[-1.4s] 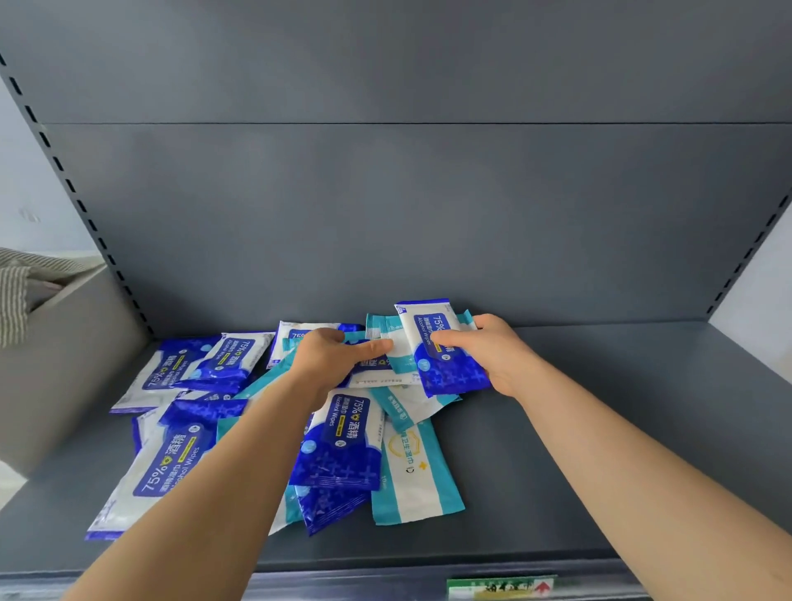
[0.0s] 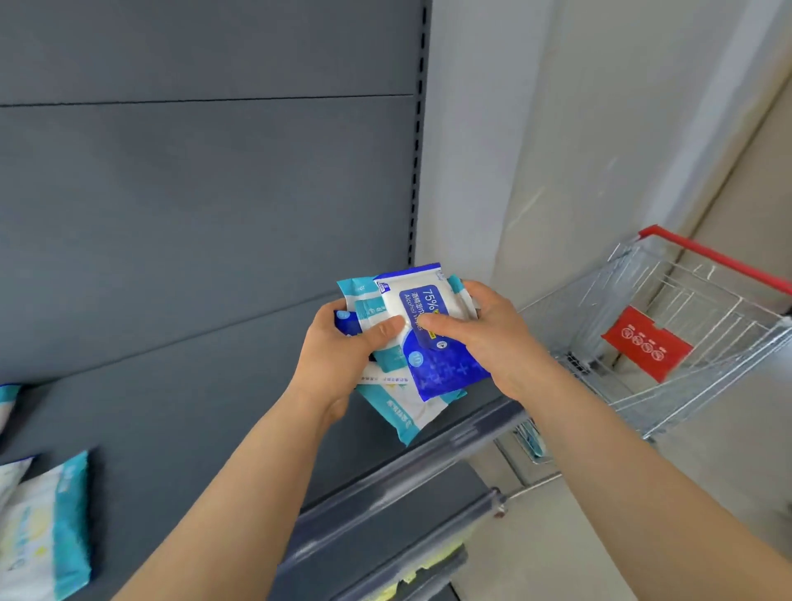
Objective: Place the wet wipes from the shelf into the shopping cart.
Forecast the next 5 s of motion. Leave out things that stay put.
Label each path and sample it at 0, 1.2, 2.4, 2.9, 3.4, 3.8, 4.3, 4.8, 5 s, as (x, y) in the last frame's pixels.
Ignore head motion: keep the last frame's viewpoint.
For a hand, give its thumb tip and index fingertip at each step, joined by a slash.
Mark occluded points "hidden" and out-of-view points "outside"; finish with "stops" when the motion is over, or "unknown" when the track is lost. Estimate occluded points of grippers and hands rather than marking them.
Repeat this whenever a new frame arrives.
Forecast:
bunch of blue and teal wipe packs: (406, 347) (566, 298) (518, 362) (569, 325) hidden hidden hidden hidden hidden
bunch of teal and blue wipe packs: (37, 527) (37, 527) (37, 527) (37, 527) (37, 527) (37, 527) (37, 527) outside outside
left hand: (401, 319)/(373, 306) (565, 288)/(546, 289) (509, 354)/(496, 359) (526, 307)/(507, 305) (512, 290)/(481, 290) (287, 512)/(216, 518) outside outside outside
right hand: (416, 312)/(438, 292) (572, 284)/(578, 280) (524, 354)/(519, 351) (532, 305)/(520, 299) (514, 276)/(483, 258) (324, 410)/(264, 379) (24, 585)/outside (104, 463)/(114, 418) (46, 440)/(53, 413)

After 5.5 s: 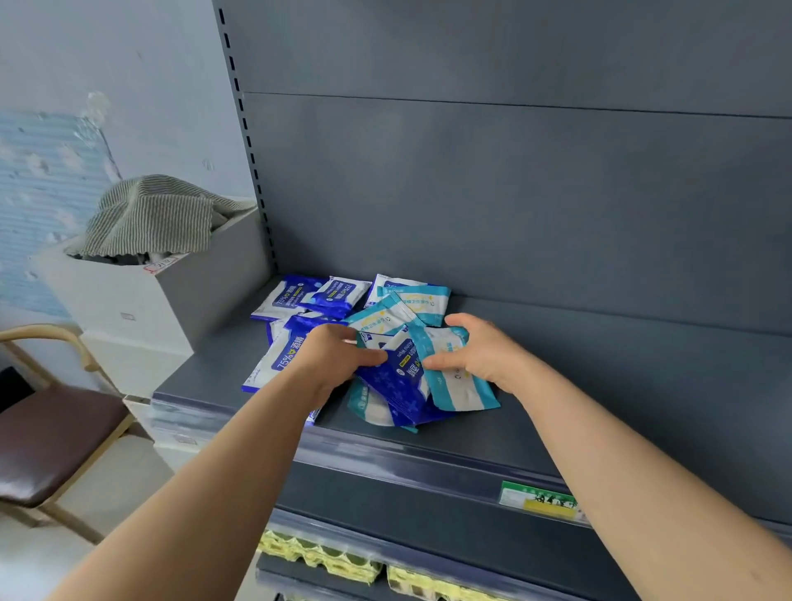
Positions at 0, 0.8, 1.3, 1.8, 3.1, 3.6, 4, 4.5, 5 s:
bunch of teal and blue wipe packs: (418, 372) (417, 325) (428, 319) (437, 306) outside outside outside outside outside
left hand: (387, 350)/(358, 332) (407, 314)/(372, 286) (425, 298)/(392, 281) (419, 291)/(400, 282) outside outside outside outside outside
right hand: (418, 364)/(443, 317) (422, 309)/(445, 273) (435, 311)/(459, 271) (447, 303)/(458, 278) outside outside outside outside outside

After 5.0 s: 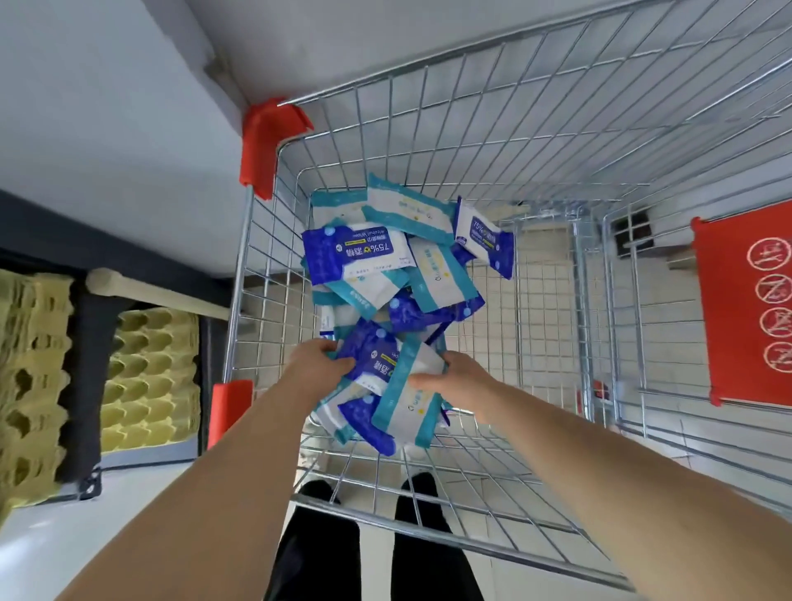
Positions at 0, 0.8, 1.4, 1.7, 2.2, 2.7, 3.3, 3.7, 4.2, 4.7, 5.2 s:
bunch of teal and blue wipe packs: (384, 387) (362, 388) stops
left hand: (355, 359)/(338, 348) outside unknown
right hand: (405, 383)/(418, 375) (118, 359)/(140, 244) unknown

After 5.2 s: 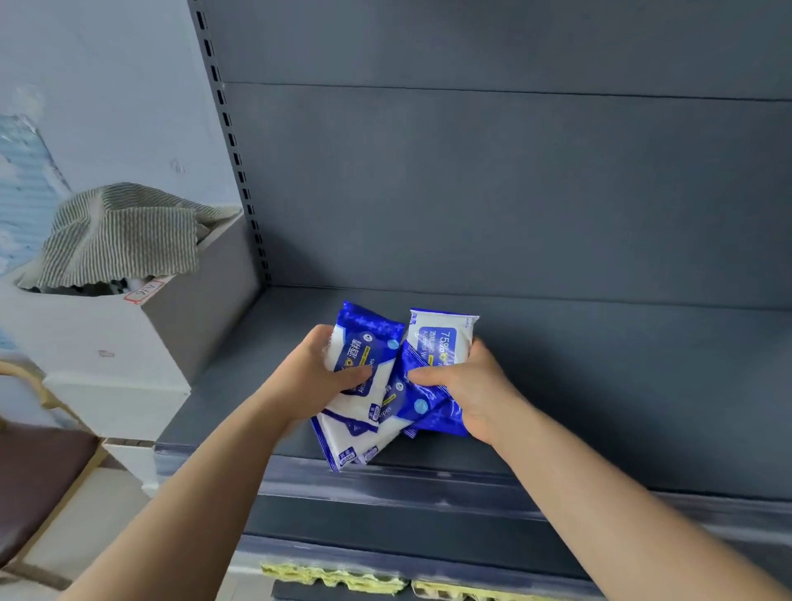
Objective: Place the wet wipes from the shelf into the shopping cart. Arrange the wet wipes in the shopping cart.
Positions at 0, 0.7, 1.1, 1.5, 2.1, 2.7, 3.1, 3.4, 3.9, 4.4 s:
bunch of blue alcohol wipe packs: (394, 382) outside outside outside outside outside stops
left hand: (374, 368)/(351, 344) outside outside outside outside outside outside outside outside outside
right hand: (405, 382)/(426, 345) outside outside outside outside outside outside outside outside outside

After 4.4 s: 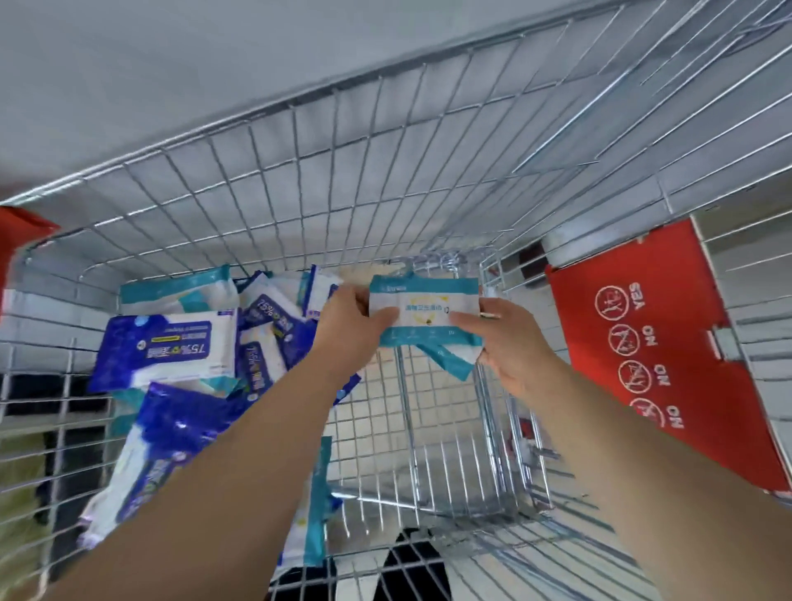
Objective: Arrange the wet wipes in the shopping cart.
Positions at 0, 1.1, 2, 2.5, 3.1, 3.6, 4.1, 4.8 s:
pair of teal and white wipe packs: (426, 315) (449, 290) stops
small stack of blue alcohol wipe packs: (167, 349) (167, 349) (167, 301) (206, 439) (171, 438) (132, 366) (223, 352) (419, 437)
small stack of blue alcohol wipe packs: (327, 315) (327, 315) (304, 336) (341, 421) (299, 459) (329, 350) (371, 358) (495, 459)
left hand: (392, 304)/(378, 301) (307, 305)/(295, 267) (197, 316)/(153, 300) (217, 478)/(178, 435) (205, 453)/(173, 438) (176, 363)/(136, 365) (258, 350)/(238, 342) (427, 427)/(412, 439)
right hand: (449, 320)/(455, 307) (357, 321)/(362, 320) (302, 337)/(302, 328) (331, 414)/(332, 412) (287, 453)/(289, 433) (321, 345)/(322, 329) (357, 351)/(350, 323) (491, 447)/(488, 435)

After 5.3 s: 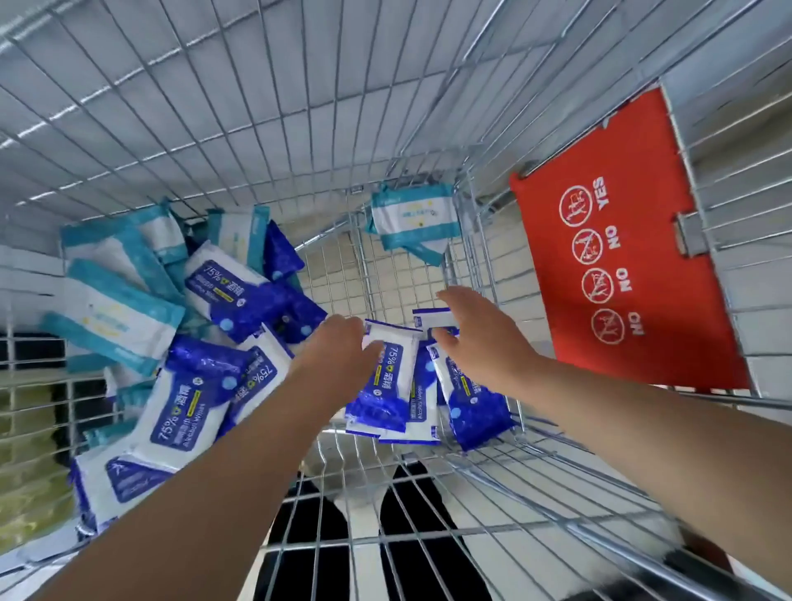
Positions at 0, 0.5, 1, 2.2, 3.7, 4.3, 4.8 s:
small stack of teal wipe packs: (114, 316) (114, 316) (137, 312) (52, 335) (139, 331) (127, 271) (371, 221)
small stack of teal wipe packs: (130, 242) (130, 242) (130, 242) (187, 243) (238, 265) (255, 244) (440, 214)
left hand: (379, 337)/(359, 334) (111, 307)/(97, 286) (129, 305)/(90, 281) (63, 317)/(29, 324) (148, 331)/(118, 282) (138, 259)/(151, 251) (372, 217)/(358, 216)
right hand: (436, 324)/(440, 285) (206, 264)/(209, 234) (156, 237)/(155, 226) (197, 239)/(194, 227) (259, 279)/(269, 252) (262, 269)/(265, 242) (443, 234)/(437, 205)

